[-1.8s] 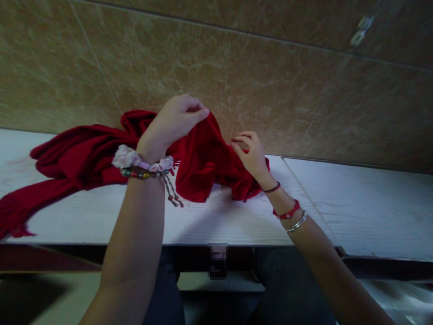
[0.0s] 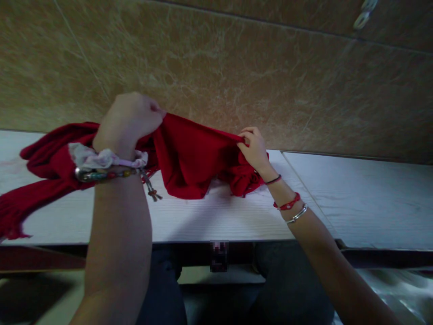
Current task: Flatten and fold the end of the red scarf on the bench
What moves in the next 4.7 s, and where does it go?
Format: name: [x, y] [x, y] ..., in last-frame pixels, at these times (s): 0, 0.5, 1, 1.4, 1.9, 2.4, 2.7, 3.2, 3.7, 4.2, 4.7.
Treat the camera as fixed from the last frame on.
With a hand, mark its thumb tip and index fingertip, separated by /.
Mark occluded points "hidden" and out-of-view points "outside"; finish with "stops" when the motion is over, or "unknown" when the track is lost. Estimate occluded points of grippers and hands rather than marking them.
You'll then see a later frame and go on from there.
red fringed scarf: [203, 158] [216, 163] [205, 159] [215, 167] [215, 156] [209, 140] [204, 156] [220, 168] [211, 162] [214, 162] [226, 144]
left hand: [165, 114]/[163, 120] [222, 142]/[222, 142] [192, 121]/[191, 127] [217, 149]/[214, 137] [216, 118]/[216, 120] [181, 86]/[183, 88] [162, 116]/[163, 118] [235, 144]/[234, 141] [213, 119]/[211, 122] [219, 131]/[216, 132] [207, 109]/[207, 108]
right hand: [238, 143]/[233, 140] [242, 137]/[236, 137] [240, 146]/[236, 146] [238, 142]/[233, 143] [245, 138]/[242, 138] [255, 138]/[249, 137] [257, 138]/[251, 136] [252, 133]/[248, 134] [263, 116]/[262, 120] [237, 139]/[232, 140] [293, 100]/[282, 103]

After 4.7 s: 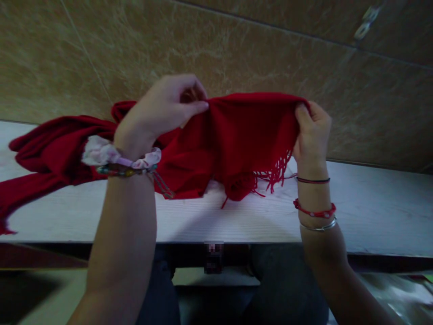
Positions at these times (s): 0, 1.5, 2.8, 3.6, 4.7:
red fringed scarf: [227, 144] [226, 170] [220, 167] [220, 165] [226, 161]
left hand: [209, 108]/[209, 107] [223, 174]/[221, 168] [213, 137]/[218, 135] [219, 131]/[223, 131] [231, 130]/[232, 135]
right hand: [295, 103]/[284, 106] [248, 149]/[245, 148] [238, 144]/[235, 151] [245, 136]/[240, 140] [268, 135]/[264, 133]

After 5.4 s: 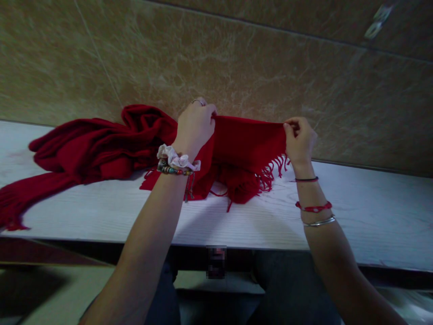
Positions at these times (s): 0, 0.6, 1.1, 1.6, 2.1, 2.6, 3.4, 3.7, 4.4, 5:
red fringed scarf: [230, 153] [230, 163] [225, 165] [230, 164] [233, 169] [232, 172] [240, 170] [241, 164] [235, 167] [233, 164]
left hand: [210, 121]/[216, 119] [218, 124]/[217, 129] [219, 124]/[216, 132] [222, 132]/[227, 128] [224, 147]/[227, 147] [231, 142]/[233, 144] [232, 152]/[231, 150] [220, 142]/[221, 143] [223, 143]/[225, 144] [209, 132]/[209, 137]
right hand: [287, 122]/[283, 125] [271, 150]/[267, 149] [236, 156]/[236, 147] [254, 136]/[253, 139] [269, 139]/[269, 145] [244, 154]/[239, 150] [269, 131]/[266, 133] [283, 129]/[279, 132] [252, 142]/[249, 142] [264, 145]/[263, 137]

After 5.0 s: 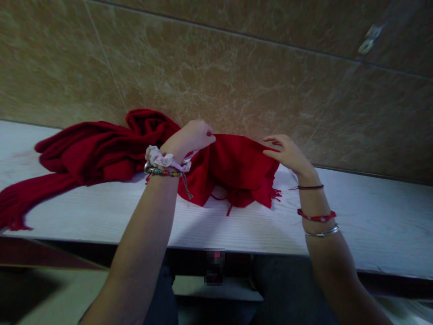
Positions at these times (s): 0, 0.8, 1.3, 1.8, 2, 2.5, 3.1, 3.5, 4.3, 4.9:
red fringed scarf: [233, 168] [236, 173] [244, 164] [246, 163] [242, 167] [236, 176] [241, 168] [248, 156] [249, 169] [253, 170]
left hand: [211, 137]/[211, 142] [230, 149]/[231, 150] [217, 140]/[220, 140] [208, 130]/[211, 128] [212, 131]/[214, 133] [224, 137]/[224, 139] [209, 138]/[209, 139] [216, 114]/[217, 116] [225, 146]/[226, 143] [232, 156]/[232, 151]
right hand: [263, 151]/[262, 142] [250, 144]/[244, 145] [288, 127]/[283, 130] [291, 126]/[287, 129] [269, 145]/[270, 138] [229, 158]/[231, 152] [259, 136]/[258, 140] [280, 124]/[279, 129] [274, 130]/[274, 132] [282, 126]/[280, 128]

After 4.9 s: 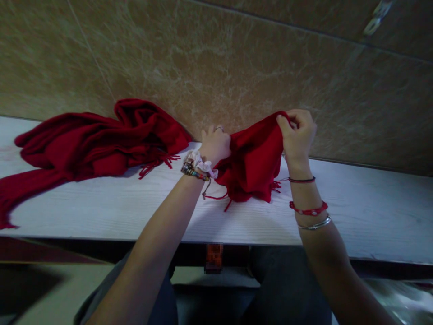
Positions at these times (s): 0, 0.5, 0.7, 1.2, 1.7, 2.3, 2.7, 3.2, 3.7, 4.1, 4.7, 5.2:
red fringed scarf: [250, 162] [250, 160] [246, 162] [244, 168] [249, 164] [247, 173] [241, 175] [234, 173] [233, 174] [232, 175] [235, 175] [237, 174]
left hand: [228, 149]/[228, 143] [219, 137]/[220, 133] [219, 127]/[217, 126] [234, 128]/[231, 128] [226, 138]/[224, 138] [229, 128]/[227, 136] [231, 128]/[228, 135] [223, 170]/[223, 173] [220, 182]/[219, 179] [222, 170]/[224, 170] [215, 169]/[220, 166] [216, 168]/[221, 165]
right hand: [280, 115]/[278, 118] [293, 113]/[290, 119] [272, 131]/[274, 134] [244, 142]/[244, 140] [268, 116]/[267, 121] [250, 142]/[255, 128] [234, 144]/[239, 135] [239, 175]/[235, 171] [241, 176]/[235, 171] [238, 176]/[233, 170] [244, 172]/[240, 172] [247, 175]/[243, 175]

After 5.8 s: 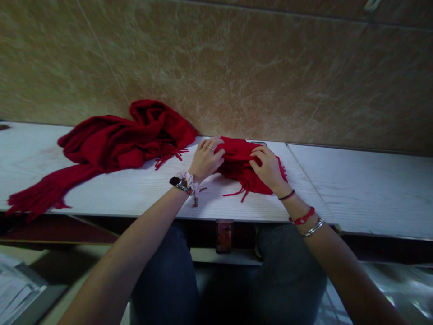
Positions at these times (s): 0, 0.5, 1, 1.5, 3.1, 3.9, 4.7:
red fringed scarf: [240, 162] [241, 163] [240, 164] [240, 165] [220, 132] [207, 168] [223, 171]
left hand: [222, 156]/[225, 156] [223, 155]/[225, 157] [232, 157]/[233, 156] [230, 158]/[232, 155] [160, 67]/[161, 71] [249, 161]/[244, 154] [240, 160]/[241, 156]
right hand: [252, 159]/[247, 158] [251, 158]/[247, 157] [244, 163]/[241, 161] [249, 157]/[247, 153] [297, 136]/[289, 141] [253, 155]/[251, 157] [265, 146]/[264, 149]

